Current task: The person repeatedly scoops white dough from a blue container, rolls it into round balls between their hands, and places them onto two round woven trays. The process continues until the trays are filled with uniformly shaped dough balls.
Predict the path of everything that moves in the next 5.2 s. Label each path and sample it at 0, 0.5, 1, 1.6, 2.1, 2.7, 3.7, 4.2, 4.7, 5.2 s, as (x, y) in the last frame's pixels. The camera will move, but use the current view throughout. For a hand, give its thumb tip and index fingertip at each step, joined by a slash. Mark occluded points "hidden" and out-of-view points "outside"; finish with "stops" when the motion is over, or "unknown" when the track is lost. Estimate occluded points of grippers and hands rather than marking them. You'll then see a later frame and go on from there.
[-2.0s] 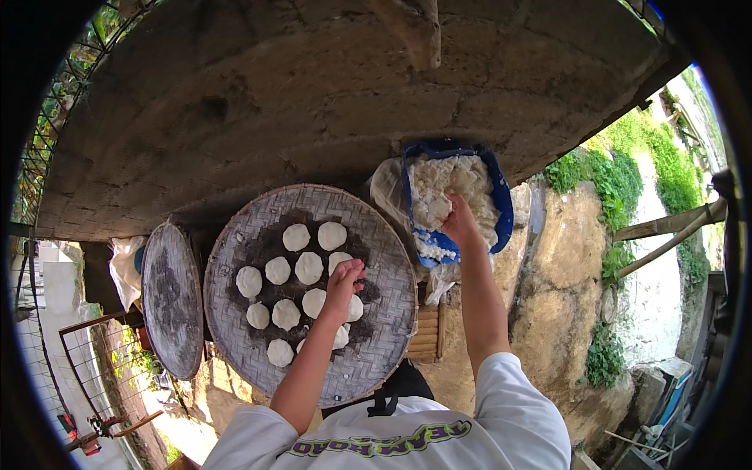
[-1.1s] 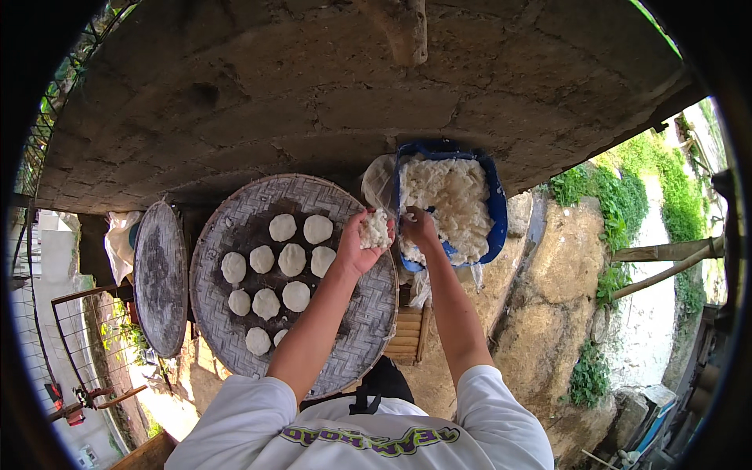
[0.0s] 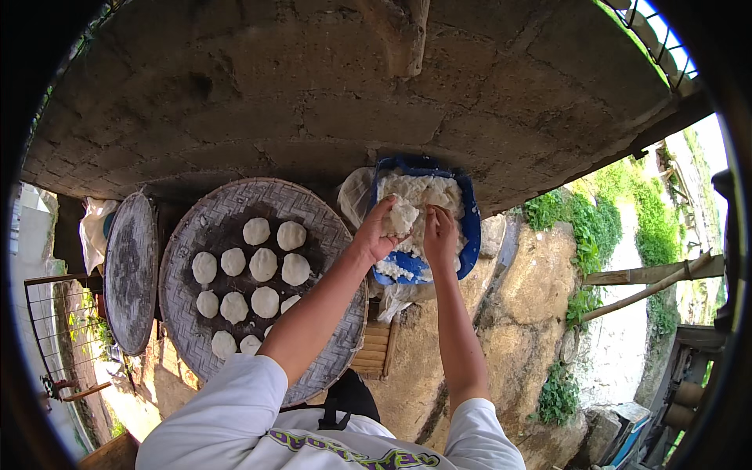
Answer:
white dough ball: (401, 219) (399, 221) (417, 227) (430, 226) (435, 261) hidden (194, 394) (195, 405) (187, 423) (202, 435)
left hand: (390, 198)/(398, 200) (396, 210)/(389, 203) (413, 211)/(417, 208) (439, 207)/(440, 207) (437, 301)/(449, 281) (337, 395)/(347, 389) (150, 376)/(171, 354) (135, 378)/(157, 362) (153, 394)/(185, 391) (151, 408)/(182, 397)
right hand: (430, 213)/(427, 209) (434, 213)/(429, 211) (416, 222)/(422, 204) (458, 204)/(436, 203) (450, 250)/(436, 239) (372, 332)/(359, 320) (182, 400)/(184, 372) (203, 421)/(191, 388) (172, 450)/(169, 418) (189, 453)/(183, 419)

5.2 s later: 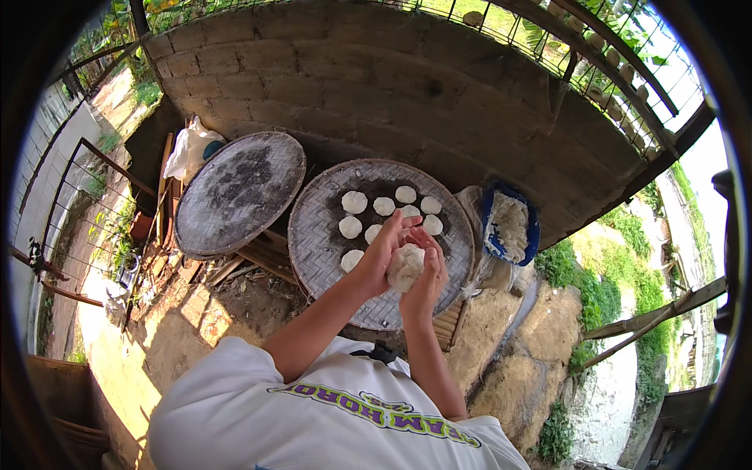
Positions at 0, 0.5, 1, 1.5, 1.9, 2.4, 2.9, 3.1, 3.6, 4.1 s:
white dough ball: (405, 267) (415, 280) (404, 263) (375, 208) (362, 191) (370, 202) (388, 188) stops
left hand: (394, 213)/(419, 221) (394, 243)/(399, 230) (386, 221)/(409, 228) (367, 171)/(396, 178) (370, 168)/(400, 186) (369, 178)/(378, 189) (284, 221)/(286, 226) (274, 228)/(279, 234) (288, 246)/(291, 251) (255, 293)/(257, 300)
right hand: (433, 247)/(420, 232) (440, 263)/(418, 252) (437, 253)/(421, 241) (406, 206)/(409, 191) (370, 179)/(371, 176) (385, 197)/(380, 194) (388, 178)/(391, 183) (392, 185)/(401, 183) (424, 196)/(429, 190) (508, 240)/(517, 241)

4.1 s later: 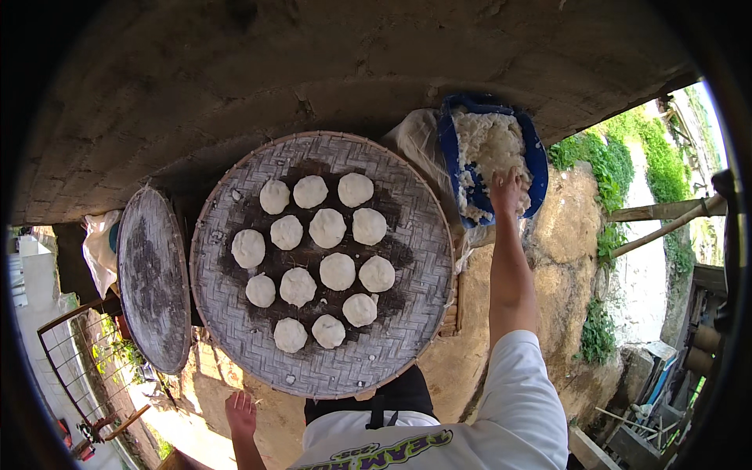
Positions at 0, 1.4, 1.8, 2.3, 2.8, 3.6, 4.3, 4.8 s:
white dough ball: hidden (471, 225) (399, 308) (313, 385) (284, 414) (304, 420) (330, 449) (295, 423)
left hand: (229, 394)/(236, 391) (459, 194)/(482, 184) (380, 245)/(404, 248) (249, 345)/(311, 308) (210, 402)/(250, 365) (255, 390)/(306, 381) (305, 430)/(364, 414) (222, 384)/(281, 375)
right hand: (498, 173)/(511, 168) (485, 223)/(484, 191) (413, 307)/(399, 287) (324, 417)/(301, 364) (289, 439)/(273, 388) (333, 460)/(310, 416) outside/(351, 459) (296, 454)/(293, 405)

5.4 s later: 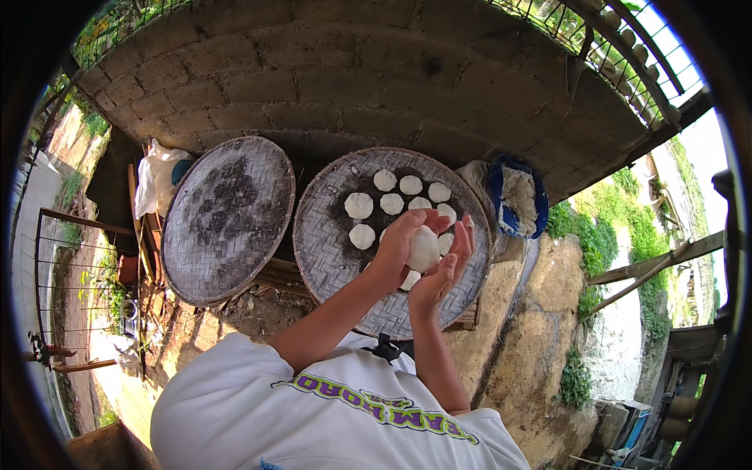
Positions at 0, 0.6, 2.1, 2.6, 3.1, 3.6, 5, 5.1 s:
white dough ball: (422, 248) (360, 207) (360, 181) stops
white dough ball: hidden hidden hidden (511, 202) (518, 202) (527, 205) (428, 331) (415, 336)
left hand: (418, 216)/(434, 215) (353, 197)/(354, 202) (478, 229)/(479, 221) (515, 201)/(510, 197) (509, 191)/(517, 193) (526, 187)/(524, 187) (398, 286)/(429, 274) (377, 283)/(414, 273)
right hand: (463, 255)/(463, 224) (434, 275)/(423, 273) (507, 201)/(515, 199) (518, 209)/(511, 207) (534, 198)/(530, 199) (539, 200)/(531, 195) (440, 336)/(435, 288) (420, 348)/(407, 312)

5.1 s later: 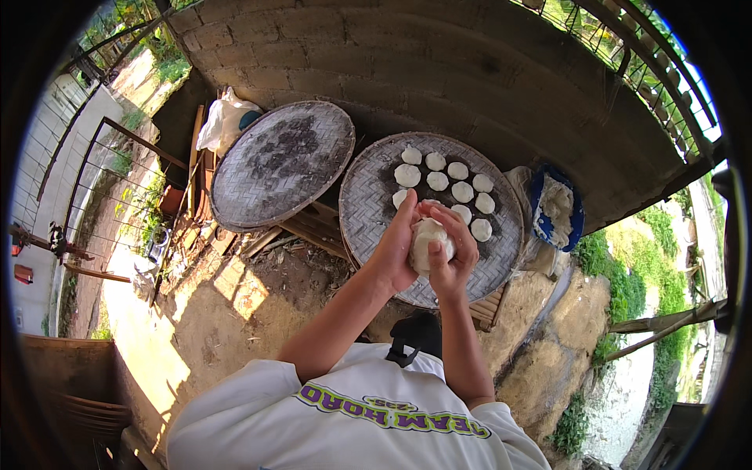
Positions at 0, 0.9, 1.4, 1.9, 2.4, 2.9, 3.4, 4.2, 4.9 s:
white dough ball: (430, 244) (342, 180) (265, 155) (263, 172) (274, 186) (288, 178) stops
left hand: (406, 192)/(441, 200) (310, 159)/(332, 161) (275, 144)/(293, 153) (272, 165)/(288, 169) (272, 177)/(283, 181) (286, 172)/(287, 175) (282, 178)/(280, 169) (207, 182)/(212, 191) (214, 178)/(216, 187)
right hand: (432, 241)/(427, 212) (372, 167)/(353, 162) (286, 148)/(286, 147) (288, 164)/(294, 160) (291, 183)/(292, 186) (311, 172)/(322, 179) (344, 234)/(347, 241) (350, 203)/(359, 211) (352, 203)/(359, 213)

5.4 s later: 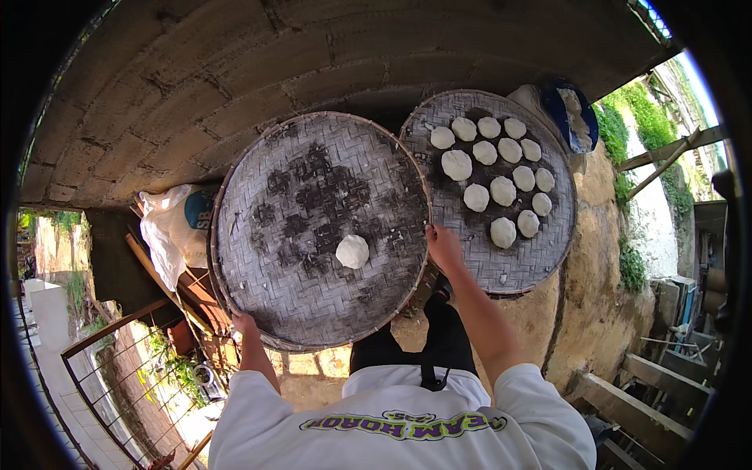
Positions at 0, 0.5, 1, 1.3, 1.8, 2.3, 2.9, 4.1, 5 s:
lump of white dough: hidden hidden hidden hidden hidden hidden hidden (559, 132) (579, 124)
round woven tray: (320, 230) (334, 215) stops
left hand: (234, 308)/(236, 314) (281, 355)/(279, 353) (440, 356)/(436, 359) (459, 362)/(455, 368) (540, 262)/(536, 273) (557, 235)/(551, 243) (589, 181)/(585, 183) (571, 152)/(570, 154) (569, 112)/(578, 113)
right hand: (426, 227)/(431, 229) (552, 198)/(548, 208) (584, 134)/(587, 133) (570, 129)/(580, 124) (566, 121)/(563, 118) (560, 127)/(566, 120) (580, 123)/(578, 121) (556, 126)/(558, 118) (592, 112)/(584, 109)

